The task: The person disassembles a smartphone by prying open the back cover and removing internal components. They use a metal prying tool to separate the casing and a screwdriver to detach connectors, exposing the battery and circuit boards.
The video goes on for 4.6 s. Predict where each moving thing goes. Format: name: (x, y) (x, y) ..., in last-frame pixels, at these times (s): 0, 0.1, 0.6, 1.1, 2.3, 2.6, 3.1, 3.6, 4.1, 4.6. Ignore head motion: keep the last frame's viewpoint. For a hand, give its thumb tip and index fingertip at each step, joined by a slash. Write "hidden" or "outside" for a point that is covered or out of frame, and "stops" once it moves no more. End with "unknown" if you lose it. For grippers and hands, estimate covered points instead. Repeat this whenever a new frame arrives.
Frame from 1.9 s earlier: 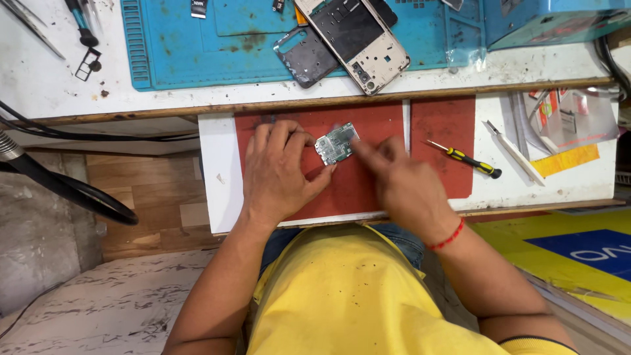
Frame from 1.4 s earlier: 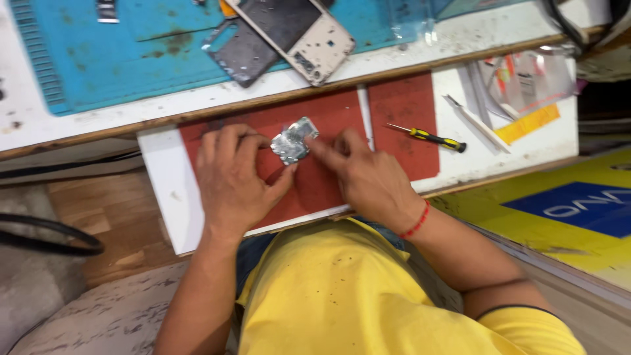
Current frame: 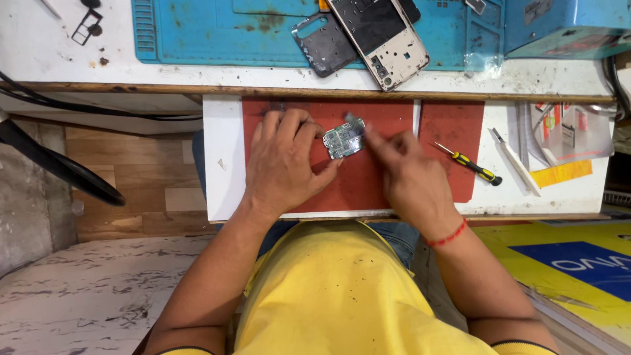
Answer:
teal and purple toothbrush: (366, 131) (350, 157) (372, 135) (354, 150) (347, 161) (331, 151) (343, 154) (339, 159) (343, 158) (339, 153)
right hand: (389, 165)/(366, 132) (382, 181)/(352, 153) (399, 175)/(376, 136) (387, 180)/(358, 148) (381, 205)/(353, 159) (370, 179)/(340, 144) (373, 180)/(346, 151) (370, 182)/(344, 153) (377, 183)/(346, 156) (372, 178)/(345, 148)

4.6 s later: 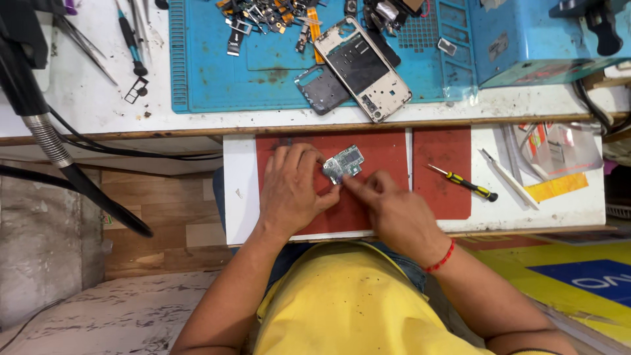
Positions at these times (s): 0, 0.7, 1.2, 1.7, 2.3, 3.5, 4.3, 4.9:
teal and purple toothbrush: (342, 178) (359, 176) (359, 169) (363, 157) (348, 181) (343, 185) (344, 183) (465, 191)
right hand: (374, 200)/(346, 174) (388, 204)/(362, 175) (385, 196)/(360, 169) (387, 185)/(367, 158) (379, 205)/(350, 178) (376, 206)/(346, 180) (384, 199)/(355, 173) (460, 193)/(456, 177)

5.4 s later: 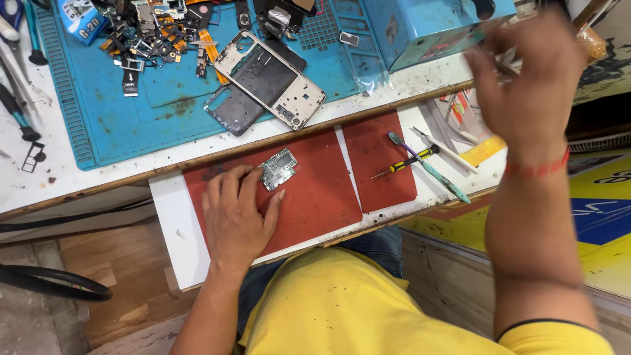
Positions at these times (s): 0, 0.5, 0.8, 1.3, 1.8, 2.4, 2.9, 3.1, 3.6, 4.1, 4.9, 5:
black smartphone: hidden hidden hidden (303, 162) (276, 170) (274, 167) (271, 168) (274, 168) (270, 173) (284, 182) stops
silver utility knife: (447, 152) (447, 152) (447, 152) (447, 152) (447, 152) (447, 152) (490, 142) (442, 189) (386, 186) (386, 136) (385, 146) (384, 146)
left hand: (280, 195)/(258, 171) (282, 197)/(260, 173) (282, 195)/(262, 175) (212, 165)/(290, 113) (208, 138)/(292, 138) (214, 131)/(287, 122) (211, 129)/(286, 122) (215, 125)/(287, 123) (215, 128)/(282, 130) (241, 137)/(303, 144) stops
right hand: (472, 60)/(489, 54) outside (548, 4)/outside (355, 176)/(345, 159) (363, 198)/(363, 166) (475, 161)/(485, 156) (484, 154)/(487, 151) (444, 184)/(447, 183) (352, 189)/(350, 180) (342, 145)/(351, 130) (332, 146)/(351, 134) (331, 145)/(348, 134)

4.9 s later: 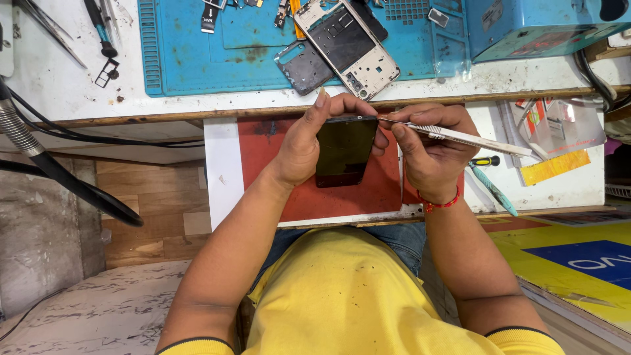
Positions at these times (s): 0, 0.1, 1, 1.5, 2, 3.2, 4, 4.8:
black smartphone: (344, 151) (344, 151) (357, 165) (354, 169) (348, 186) (327, 181) (337, 179) (311, 180)
silver utility knife: (456, 136) (456, 136) (471, 156) (449, 158) (448, 176) (409, 233) (406, 224) (390, 197)
left hand: (317, 92)/(371, 117) (318, 92)/(371, 116) (341, 131)/(381, 141) (374, 182)/(357, 158) (375, 197)/(363, 190) (323, 182)/(306, 170) (352, 177)/(322, 171) (309, 181)/(296, 167)
right hand: (397, 125)/(420, 117) (397, 124)/(418, 116) (399, 163)/(412, 154) (395, 171)/(405, 162) (388, 191)/(398, 185) (359, 206)/(365, 201) (357, 203)/(364, 198) (350, 205)/(355, 200)

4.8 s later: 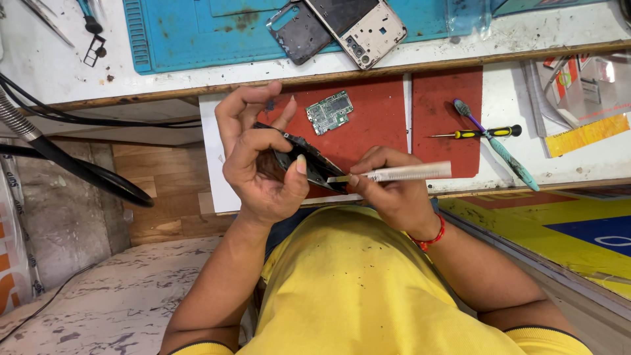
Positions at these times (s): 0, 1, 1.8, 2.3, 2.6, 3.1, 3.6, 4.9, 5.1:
black smartphone: (306, 158) (309, 150) (327, 141) (323, 141) (322, 141) (316, 139) (318, 133) (361, 160) (360, 159)
silver utility knife: (394, 174) (426, 202) (400, 159) (418, 184) (410, 191) (448, 150) (411, 105) stops
left hand: (302, 159)/(291, 144) (296, 138)/(285, 135) (339, 141)/(321, 139) (326, 135)/(307, 135) (328, 134)/(308, 135) (300, 116)/(287, 119) (339, 132)/(305, 119) (332, 162)/(393, 131) (333, 155)/(392, 130)
right hand: (354, 182)/(359, 177) (386, 188)/(397, 185) (375, 181)/(376, 176) (378, 183)/(388, 179) (371, 189)/(376, 182) (405, 164)/(412, 159) (365, 188)/(378, 144) (361, 182)/(359, 173) (367, 191)/(357, 185)

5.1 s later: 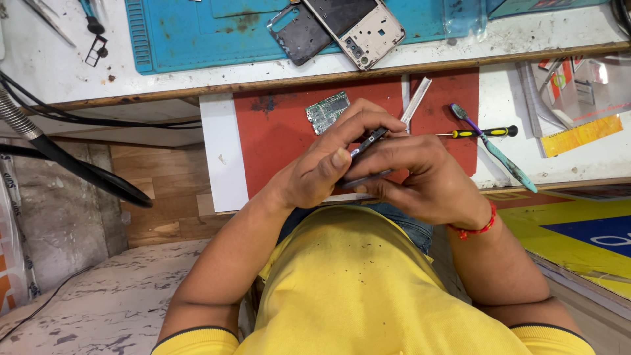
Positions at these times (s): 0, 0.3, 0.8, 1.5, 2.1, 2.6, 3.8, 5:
black smartphone: (360, 158) (355, 156) (373, 151) (373, 153) (380, 147) (352, 125) (332, 127) (315, 152)
left hand: (333, 153)/(391, 129) (323, 145)/(380, 100) (355, 161)/(382, 120) (351, 142)/(358, 106) (341, 138)/(354, 105) (321, 124)/(341, 103) (246, 155)/(282, 110) (270, 152)/(321, 100)
right hand: (366, 190)/(357, 184) (400, 202)/(393, 205) (380, 185)/(369, 170) (374, 195)/(417, 109) (407, 158)/(405, 109) (393, 140)/(403, 105) (354, 170)/(370, 148) (353, 215)/(353, 203)

